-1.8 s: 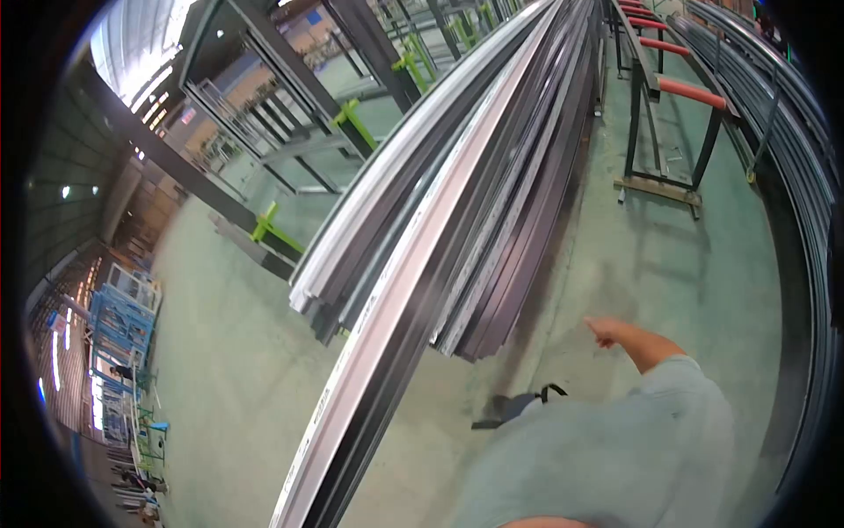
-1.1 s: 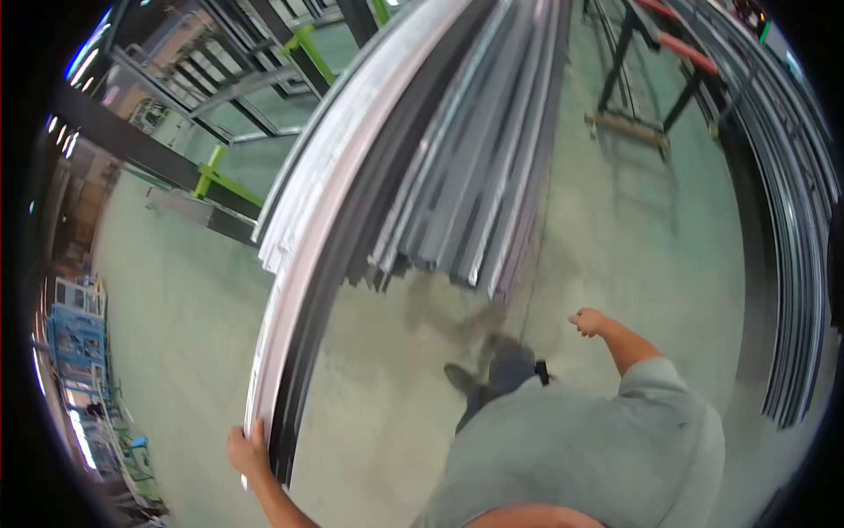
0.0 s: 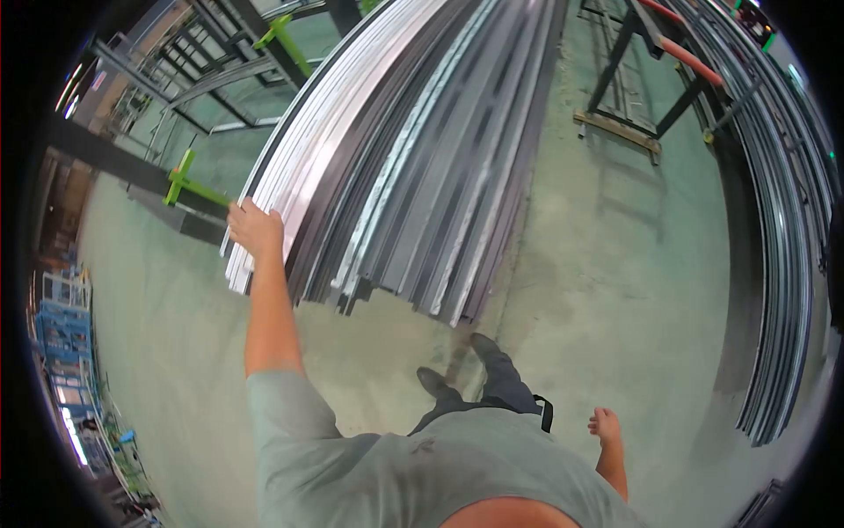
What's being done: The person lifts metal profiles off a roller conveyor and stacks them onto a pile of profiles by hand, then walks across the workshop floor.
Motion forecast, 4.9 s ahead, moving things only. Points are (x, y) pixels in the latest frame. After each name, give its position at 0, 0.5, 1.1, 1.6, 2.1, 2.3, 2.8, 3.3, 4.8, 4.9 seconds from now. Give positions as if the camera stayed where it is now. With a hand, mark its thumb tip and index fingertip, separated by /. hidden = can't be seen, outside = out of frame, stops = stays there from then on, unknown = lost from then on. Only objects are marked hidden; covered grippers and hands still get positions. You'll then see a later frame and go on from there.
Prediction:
long metal profile with pale pink film: (359, 106) (383, 72) stops
left hand: (272, 209)/(247, 204) (303, 261)/(270, 235) (294, 282)/(262, 251) (280, 296)/(260, 260) (279, 294)/(254, 259) (273, 300)/(258, 267) (269, 291)/(258, 262) stops
right hand: (597, 409)/(595, 412) (597, 381)/(593, 384) (529, 443)/(528, 448) (514, 459)/(510, 462) (532, 449)/(530, 450) (527, 448)/(526, 449) (521, 456)/(519, 457) stops

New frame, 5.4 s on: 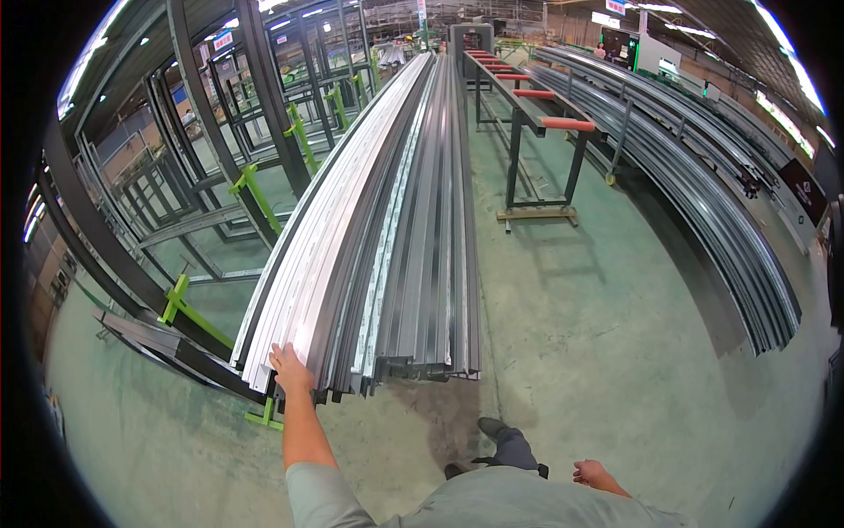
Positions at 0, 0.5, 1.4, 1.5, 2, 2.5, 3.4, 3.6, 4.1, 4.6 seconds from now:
right hand: (576, 463)/(575, 468) (576, 464)/(576, 468) (565, 443)/(563, 443) (557, 434)/(554, 435) (576, 514)/(564, 501) (607, 397)/(619, 398) (530, 377)/(542, 390) (524, 372)/(530, 387) (561, 373)/(550, 387) (561, 441)/(526, 451)

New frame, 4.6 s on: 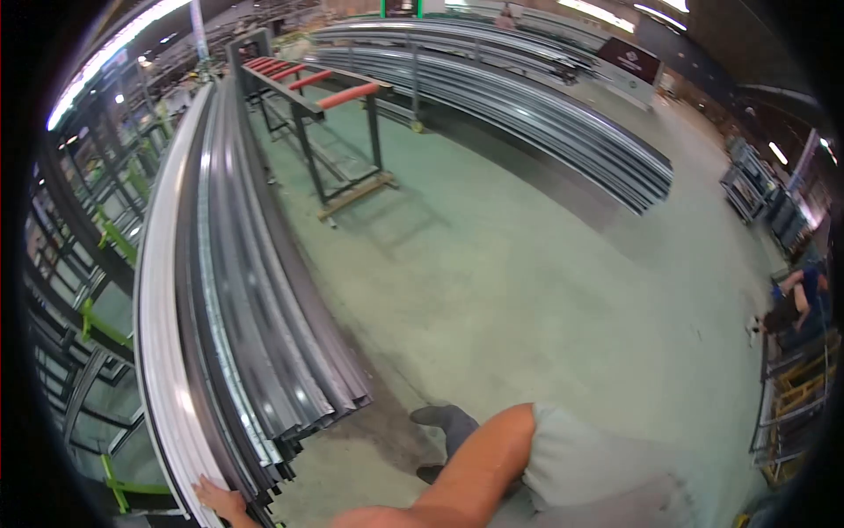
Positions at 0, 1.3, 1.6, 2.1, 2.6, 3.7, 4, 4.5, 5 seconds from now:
left hand: (227, 497)/(200, 479) (231, 493)/(205, 482) (227, 495)/(202, 482) (229, 497)/(199, 478) (438, 523)/outside outside outside outside outside
right hand: outside outside (384, 503)/(400, 491) (418, 443)/(425, 435) (362, 396)/(347, 385) (283, 444)/(260, 431) (284, 446)/(258, 430) (274, 465)/(255, 444) outside/(298, 519)

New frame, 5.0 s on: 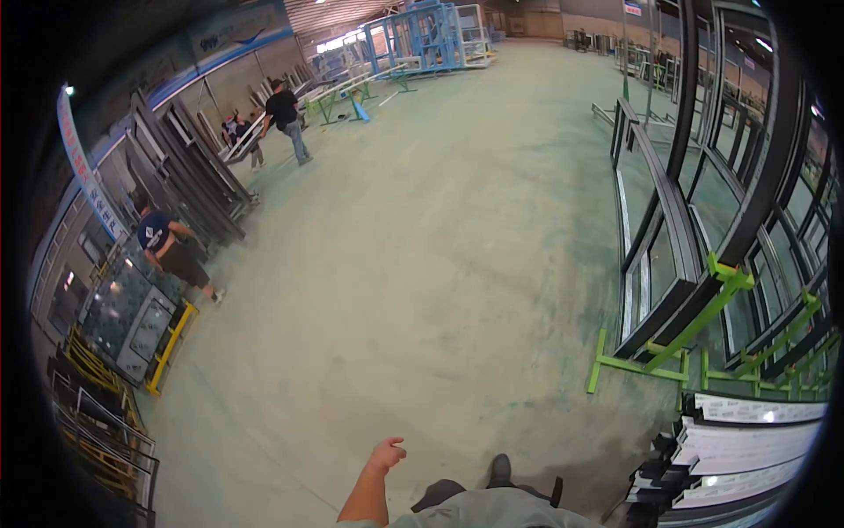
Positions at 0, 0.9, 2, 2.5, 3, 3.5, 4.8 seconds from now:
left hand: (404, 453)/(401, 441) (326, 395)/(326, 392) (310, 313)/(312, 311) (281, 288)/(282, 290) (285, 252)/(287, 254) (284, 222)/(286, 224) (288, 184)/(289, 186)
right hand: (598, 512)/(609, 507) (470, 401)/(475, 406) (372, 229)/(374, 232) (378, 237)/(381, 237) (351, 214)/(354, 218) (338, 171)/(341, 173) (336, 159)/(338, 162)

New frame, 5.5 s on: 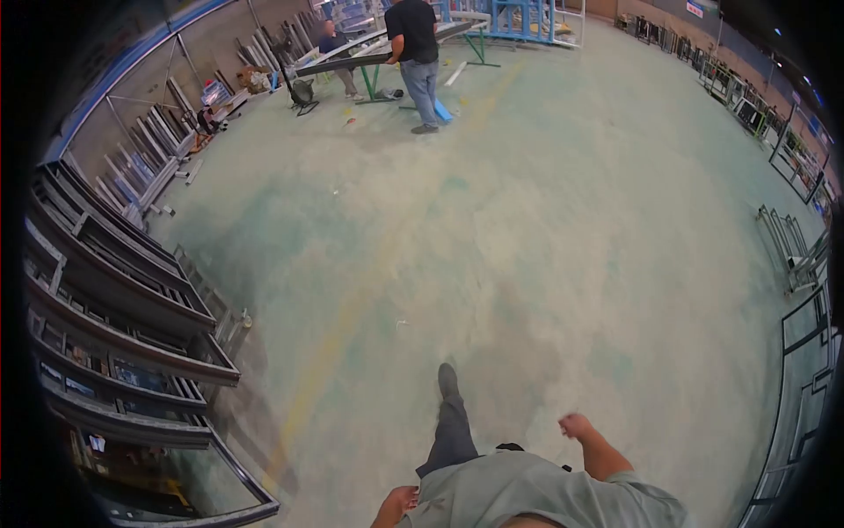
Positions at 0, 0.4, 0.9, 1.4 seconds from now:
left hand: (419, 492)/(419, 491) (374, 375)/(378, 379) (401, 337)/(403, 344) (417, 238)/(419, 244)
right hand: (561, 424)/(562, 428) (559, 388)/(560, 394) (539, 324)/(540, 328) (558, 235)/(557, 242)

